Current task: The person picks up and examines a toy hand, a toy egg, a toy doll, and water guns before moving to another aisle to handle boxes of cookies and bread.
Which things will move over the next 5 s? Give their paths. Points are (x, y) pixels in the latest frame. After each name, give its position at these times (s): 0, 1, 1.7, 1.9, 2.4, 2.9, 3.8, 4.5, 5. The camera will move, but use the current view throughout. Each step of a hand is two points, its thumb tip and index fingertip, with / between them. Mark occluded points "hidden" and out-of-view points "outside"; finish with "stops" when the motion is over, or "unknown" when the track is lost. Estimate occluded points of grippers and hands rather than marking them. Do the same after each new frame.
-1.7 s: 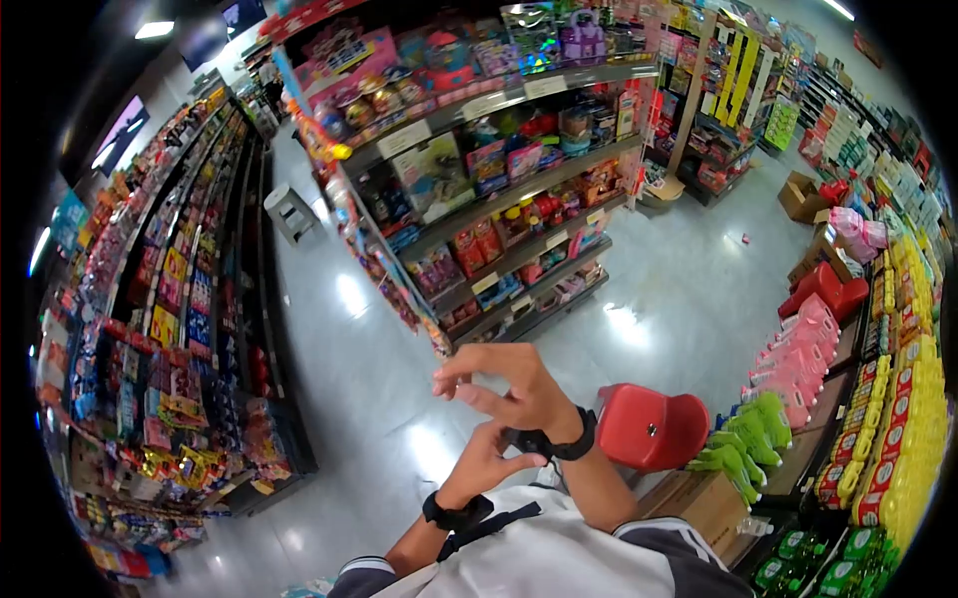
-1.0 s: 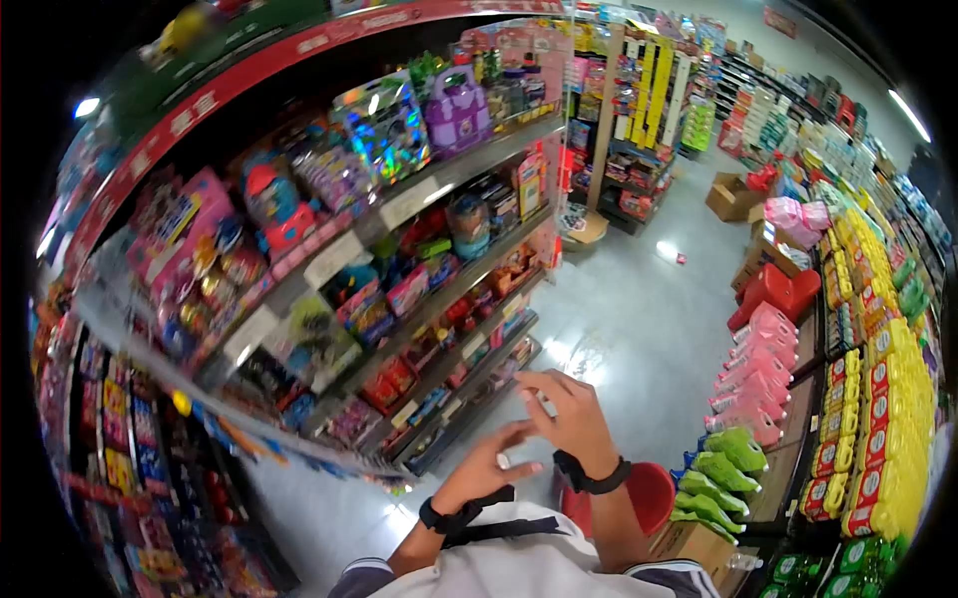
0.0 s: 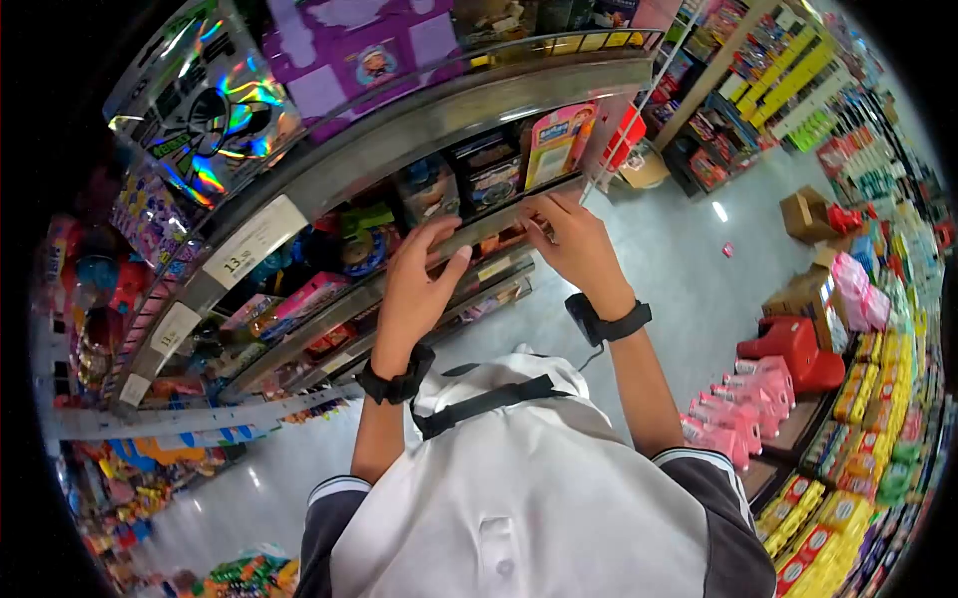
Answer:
purple cartoon pony packet: (154, 221) (154, 221) (154, 221) (154, 221) (154, 221) (154, 221) (146, 220) (142, 267) (132, 257)
clear toy packet with yellow header: hidden hidden hidden hidden hidden hidden hidden (90, 267) (127, 209)
right hand: (530, 226)/(525, 207) (868, 136)/(870, 100) unknown

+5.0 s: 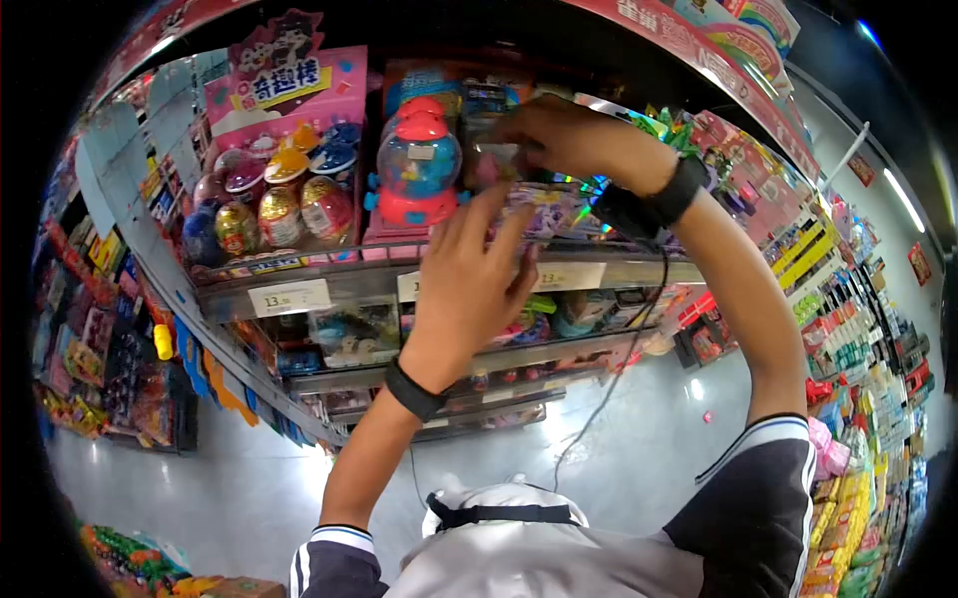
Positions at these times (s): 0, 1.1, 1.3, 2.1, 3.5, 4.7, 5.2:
clear toy packet with yellow header: (495, 161) (495, 157) (507, 159) (507, 149) (507, 158) (523, 169) (514, 173)
left hand: (524, 255)/(531, 207) (534, 221)/(511, 153) (520, 212)/(505, 149) (527, 213)/(522, 169) (570, 194)/(533, 153) (550, 206)/(531, 162) (507, 335)/(515, 302)
right hand: (525, 155)/(494, 135) (508, 154)/(496, 140) (513, 134)/(506, 124) (517, 143)/(488, 119) (503, 106)/(479, 94) (497, 124)/(487, 117) (532, 126)/(512, 103)

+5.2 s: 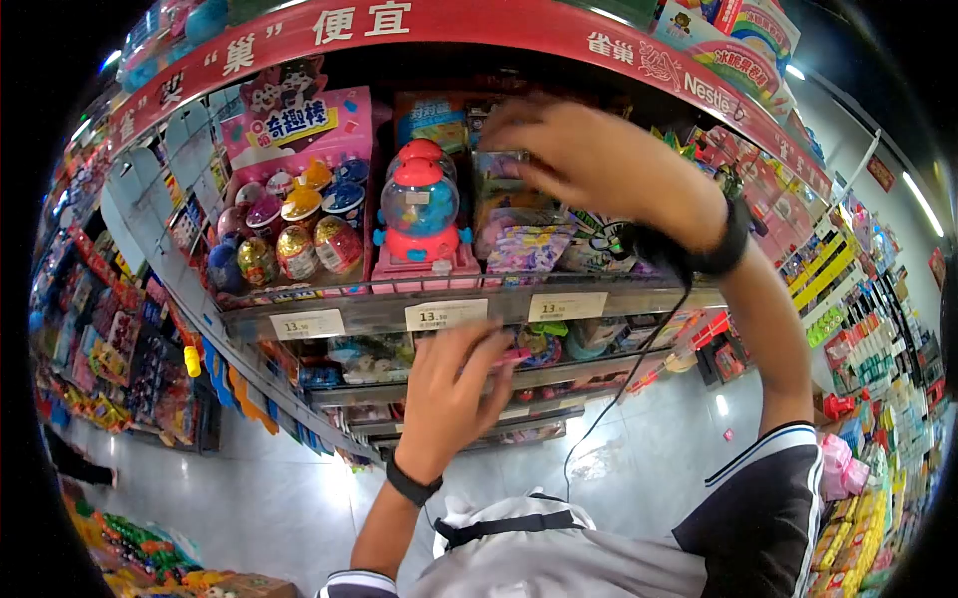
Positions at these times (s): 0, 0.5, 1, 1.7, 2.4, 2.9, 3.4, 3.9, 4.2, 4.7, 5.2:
left hand: (498, 367)/(503, 338) (413, 544)/(401, 529) (497, 561)/(468, 555) outside (169, 567)/(168, 565) (147, 541)/(149, 542) unknown
right hand: (516, 170)/(497, 147) (527, 481)/(515, 473) (485, 519)/(467, 516) outside (150, 529)/(148, 528) (152, 465)/(154, 462) (91, 458)/(92, 455) (71, 441)/(72, 438) (68, 426)/(69, 423) unknown

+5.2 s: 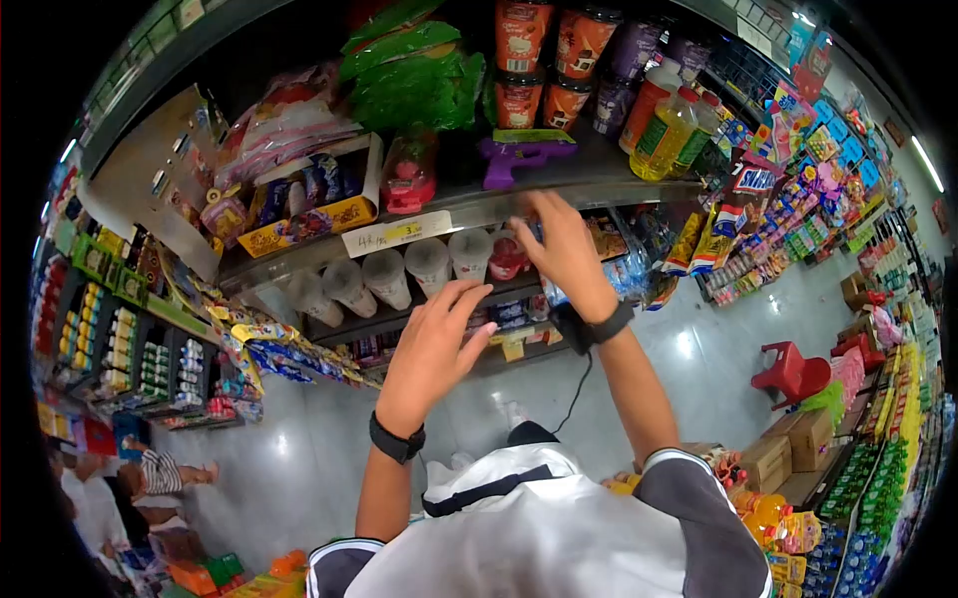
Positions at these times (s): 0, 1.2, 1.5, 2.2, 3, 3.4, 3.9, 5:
purple and green toy gun: (525, 151) (586, 193) (587, 218) (583, 231) (596, 130) (611, 137) hidden hidden
left hand: (492, 327)/(486, 289) (539, 179)/(548, 181) (542, 191)/(548, 187) (534, 203)/(534, 191) (568, 234)/(563, 226) (586, 304)/(583, 297) (748, 345)/(742, 354) (859, 287)/(859, 285)
right hand: (519, 221)/(527, 203) (672, 230)/(593, 209) (655, 256)/(583, 241) (629, 268)/(586, 262) (558, 162)/(587, 148) (578, 185)/(601, 162) (770, 373)/(766, 375) (855, 319)/(855, 319)

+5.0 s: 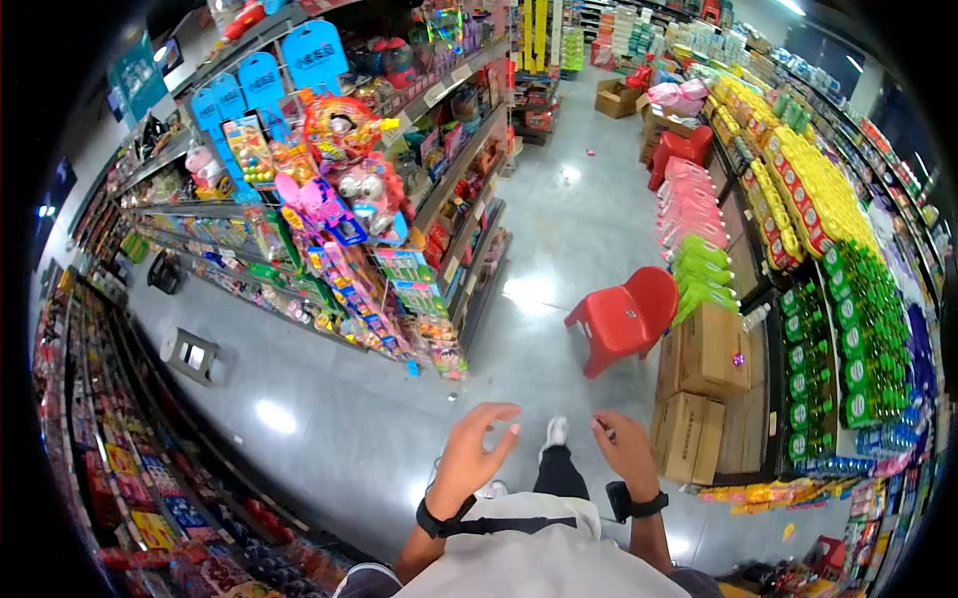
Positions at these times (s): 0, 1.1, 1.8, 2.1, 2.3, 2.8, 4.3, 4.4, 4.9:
left hand: (518, 428)/(517, 411) (517, 143)/(507, 136) (487, 95)/(474, 91) (475, 92)/(459, 91) (471, 99)/(459, 93) (472, 101)/(460, 93) (495, 30)/(489, 21) stops
right hand: (596, 427)/(597, 417) (542, 147)/(537, 143) (487, 89)/(483, 85) (471, 89)/(466, 85) (464, 98)/(459, 95) (464, 95)/(457, 91) (489, 13)/(485, 8) (480, 16)/(473, 11) (468, 22)/(461, 19)

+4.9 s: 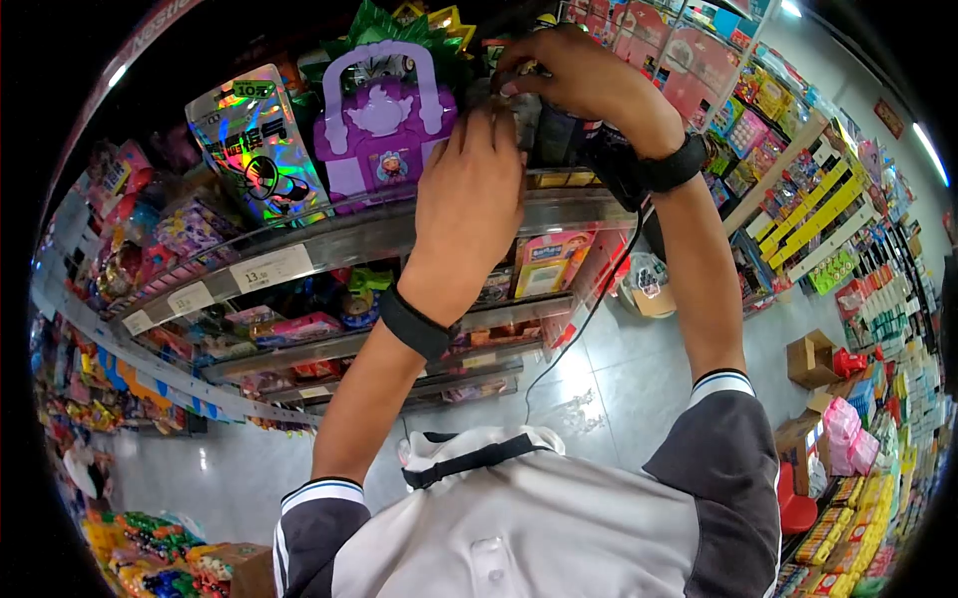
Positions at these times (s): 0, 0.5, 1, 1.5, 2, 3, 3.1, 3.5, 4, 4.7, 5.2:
left hand: (511, 163)/(502, 111) (507, 159)/(499, 114) (505, 152)/(504, 118) (469, 307)/(473, 267) (201, 337)/(185, 308) (245, 442)/(247, 423) (257, 450)/(260, 427) (274, 450)/(270, 428) (248, 466)/(243, 445) (182, 533)/(179, 526) (129, 443)/(128, 435)
right hand: (508, 83)/(502, 63) (509, 82)/(500, 66) (507, 85)/(503, 70) (557, 106)/(557, 87) (219, 313)/(200, 293) (235, 392)/(232, 375) (242, 391)/(242, 374) (271, 397)/(270, 382) (245, 425)/(242, 413) (155, 503)/(152, 498) (122, 410)/(122, 405)

